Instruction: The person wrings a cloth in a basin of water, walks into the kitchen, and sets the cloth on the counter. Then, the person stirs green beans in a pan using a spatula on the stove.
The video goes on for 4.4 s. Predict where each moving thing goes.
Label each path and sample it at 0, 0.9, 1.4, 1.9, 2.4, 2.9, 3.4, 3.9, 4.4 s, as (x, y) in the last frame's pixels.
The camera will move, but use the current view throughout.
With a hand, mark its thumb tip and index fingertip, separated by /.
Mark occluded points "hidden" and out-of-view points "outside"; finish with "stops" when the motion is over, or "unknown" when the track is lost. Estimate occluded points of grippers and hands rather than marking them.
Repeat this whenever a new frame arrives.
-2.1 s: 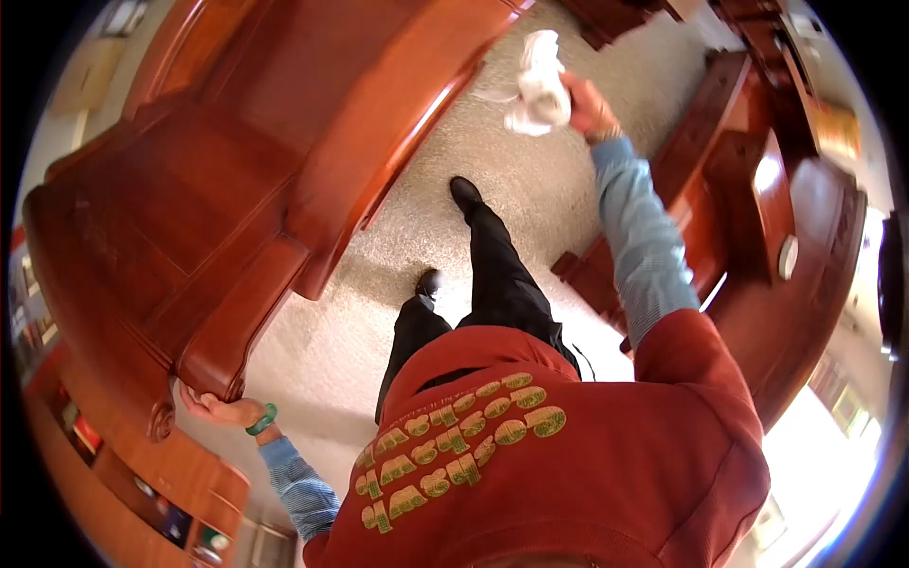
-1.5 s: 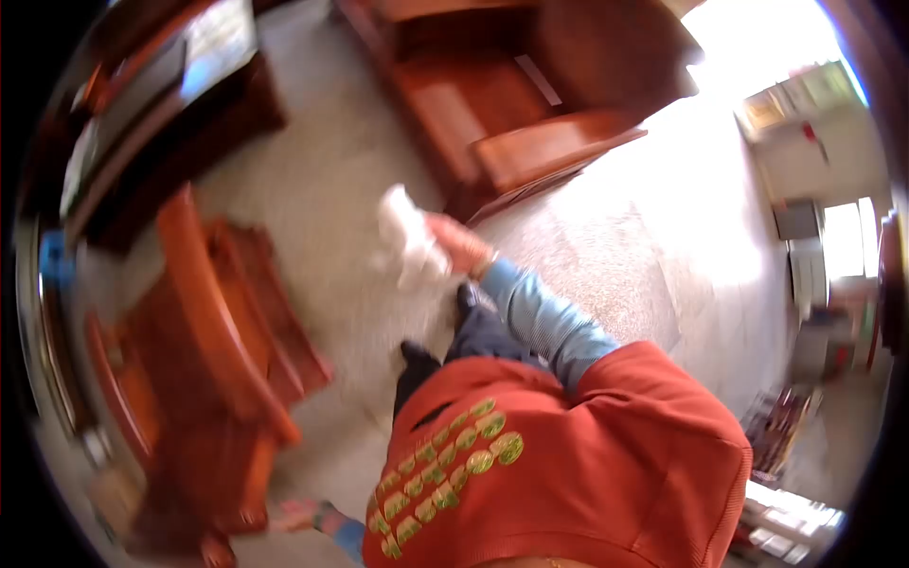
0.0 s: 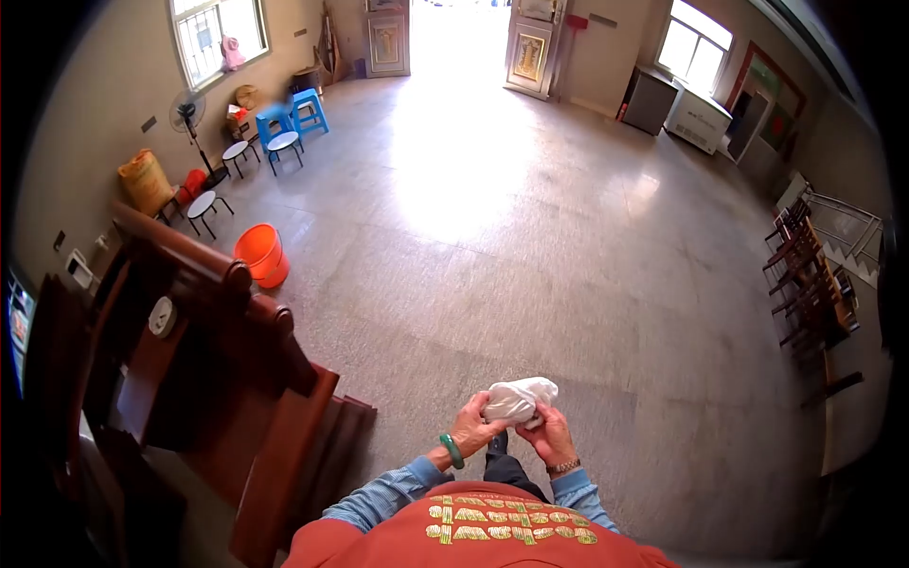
white cloth: (518, 400) (440, 226) (386, 184) (334, 161) (282, 160) (248, 179) (223, 168) (225, 183) (203, 195)
left hand: (508, 419)/(498, 397) (439, 214)/(433, 211) (381, 178)/(376, 183) (326, 149)/(324, 155) (274, 166)/(271, 174) (243, 190)/(240, 196) (219, 178)/(226, 173) (217, 190)/(225, 189) (196, 201)/(197, 202)
right hand: (541, 401)/(532, 397) (447, 236)/(443, 233) (401, 180)/(400, 184) (341, 152)/(338, 167) (289, 146)/(287, 151) (252, 166)/(250, 170) (221, 157)/(217, 164) (230, 173)/(229, 178) (210, 185)/(211, 188)

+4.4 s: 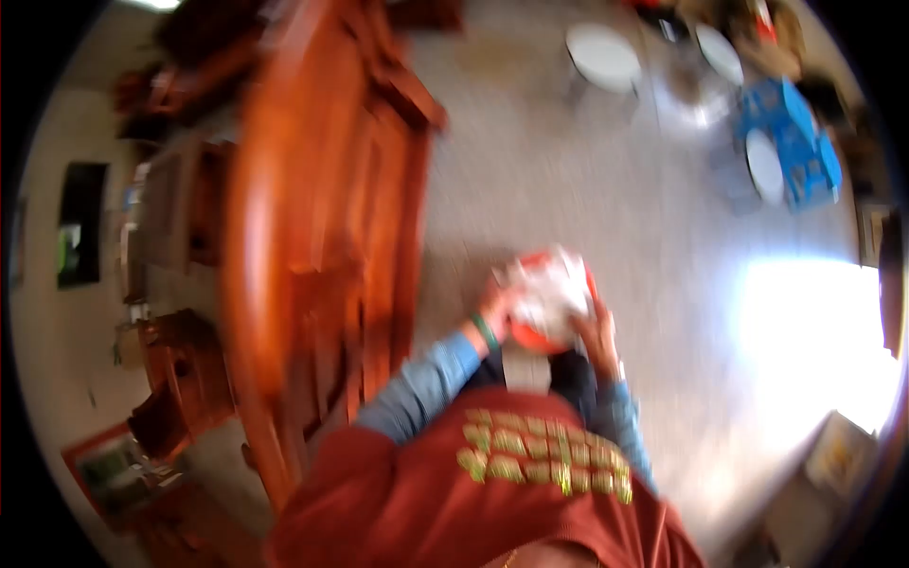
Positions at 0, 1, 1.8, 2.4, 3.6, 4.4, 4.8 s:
white cloth: (548, 295) (533, 294) (531, 298) (528, 297) (534, 292) (528, 305) (536, 308)
left hand: (525, 286)/(530, 275) (525, 280)/(519, 287) (527, 295)/(529, 296) (527, 291)/(531, 292) (520, 297)/(520, 308) (512, 307)/(520, 311) (523, 309)/(528, 308)
right hand: (575, 320)/(580, 299) (540, 302)/(557, 291) (541, 291)/(545, 290) (532, 292)/(533, 295) (530, 307)/(529, 308) (548, 306)/(541, 307) (552, 298)/(547, 297)

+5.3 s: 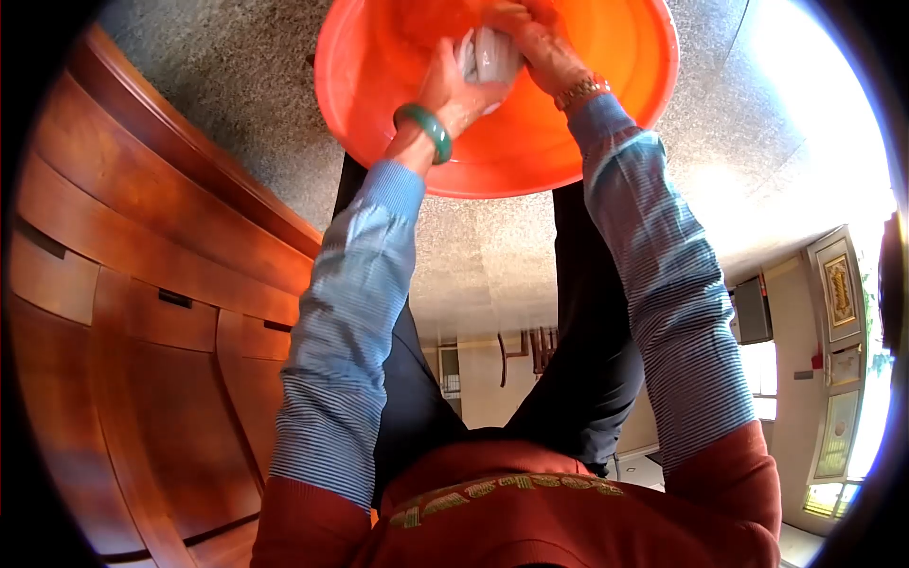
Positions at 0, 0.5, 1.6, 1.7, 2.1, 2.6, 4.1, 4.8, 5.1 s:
white cloth: (487, 55) (485, 65) (496, 116) (466, 116) (474, 121) (505, 141) (500, 142) (489, 119) (522, 204)
left hand: (502, 76)/(470, 41) (488, 40)/(496, 52) (505, 128)/(512, 143) (446, 122)/(495, 139) (475, 126)/(498, 111) (519, 171)/(542, 168) (498, 144)/(527, 169) (519, 138)/(507, 138) (494, 184)/(575, 217)
right hand: (486, 26)/(477, 13) (515, 25)/(517, 19) (539, 47)/(517, 41) (542, 66)/(525, 71) (509, 157)/(500, 143) (488, 59)/(463, 43) (523, 50)/(476, 42) (487, 46)/(478, 24) (554, 86)/(451, 64)

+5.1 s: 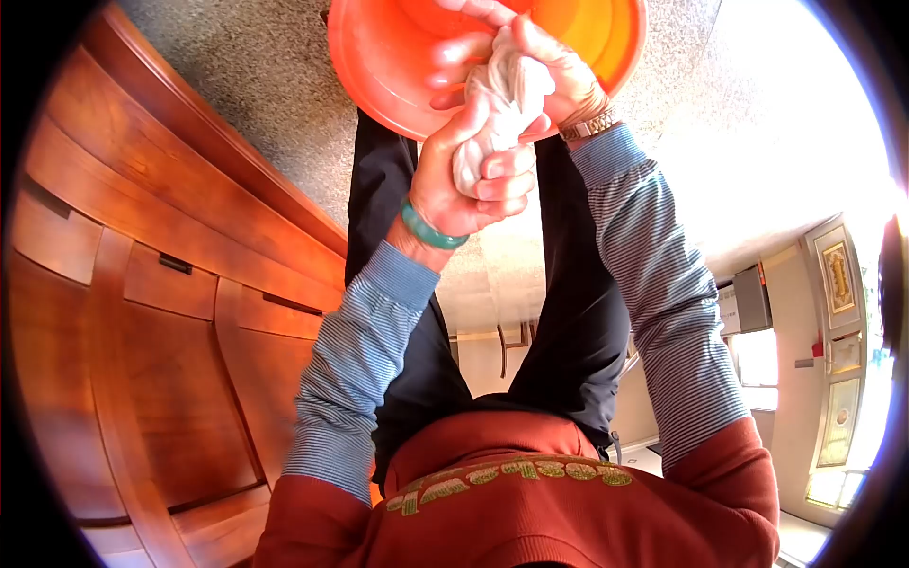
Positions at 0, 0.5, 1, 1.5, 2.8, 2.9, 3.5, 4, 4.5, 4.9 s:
white cloth: (503, 108) (485, 72) (508, 109) (489, 54) (505, 121) (506, 134) (499, 112) (507, 101) (532, 236) (503, 135)
left hand: (479, 95)/(553, 124) (510, 85)/(502, 89) (495, 113)/(546, 128) (501, 80)/(488, 71) (516, 140)/(524, 143) (508, 165)/(534, 170) (511, 121)/(495, 114) (506, 121)/(485, 87) (509, 242)/(579, 255) (549, 152)/(533, 149)
right hand: (519, 7)/(440, 2) (466, 12)/(459, 10) outside/(453, 8) (476, 4)/(477, 13) (500, 23)/(458, 19) (510, 31)/(451, 26) (505, 28)/(494, 43) (536, 16)/(512, 30) (596, 43)/(444, 47) (476, 24)/(476, 52)

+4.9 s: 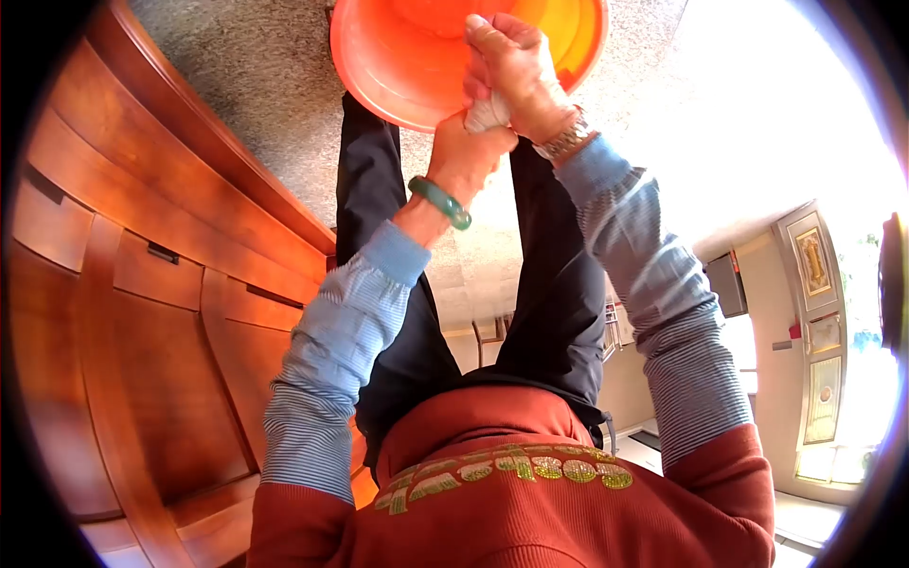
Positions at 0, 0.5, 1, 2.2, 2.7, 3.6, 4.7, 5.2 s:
white cloth: (487, 114) (469, 79) (550, 252) (727, 427) (812, 441) (876, 349) (873, 321) (876, 311)
left hand: (526, 128)/(512, 126) (477, 97)/(455, 88) (537, 319)/(496, 244) (764, 441)/(755, 437) (831, 432)/(824, 396) (872, 354)/(875, 347) (876, 326)/(875, 309) unknown
right hand: (469, 22)/(467, 45) (482, 16)/(479, 29) (540, 263)/(543, 227) (743, 432)/(747, 413) (814, 446)/(823, 426) (866, 354)/(870, 336) (871, 328)/(871, 321) (869, 326)/(870, 318)

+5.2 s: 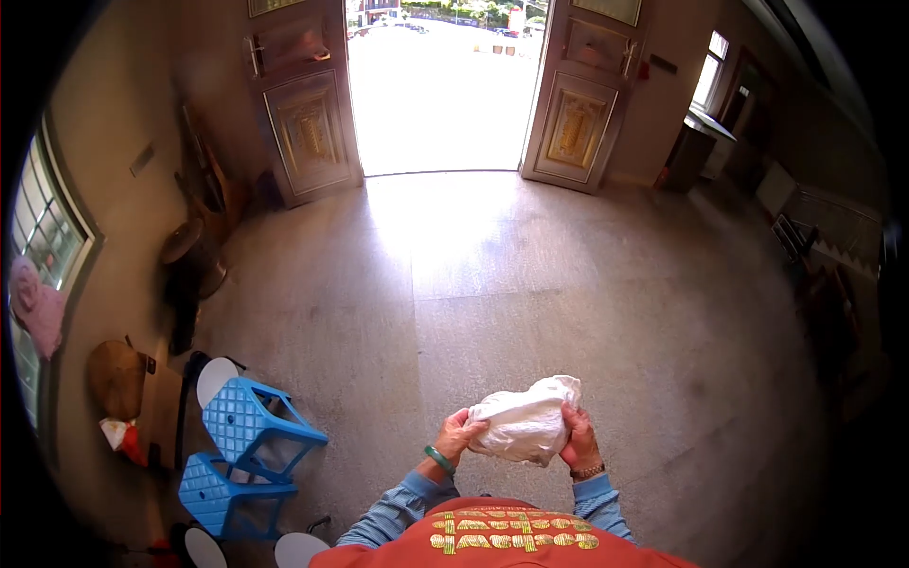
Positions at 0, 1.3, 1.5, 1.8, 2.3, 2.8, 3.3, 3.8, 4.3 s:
white cloth: (524, 423) (556, 389) (547, 396) (545, 344) (596, 376) (629, 363) (664, 305) (681, 272) (713, 275)
left hand: (485, 423)/(486, 412) (552, 389)/(559, 389) (555, 368)/(557, 382) (557, 344)/(557, 348) (603, 351)/(607, 365) (631, 336)/(635, 350) (659, 291)/(662, 300) (687, 280)/(684, 280) (718, 254)/(720, 265)
right hand: (566, 405)/(555, 397) (593, 362)/(578, 360) (589, 368)/(579, 372) (615, 369)/(595, 369) (618, 390)/(597, 387) (651, 359)/(636, 356) (689, 301)/(673, 300) (710, 300)/(697, 306) (721, 277)/(708, 274)

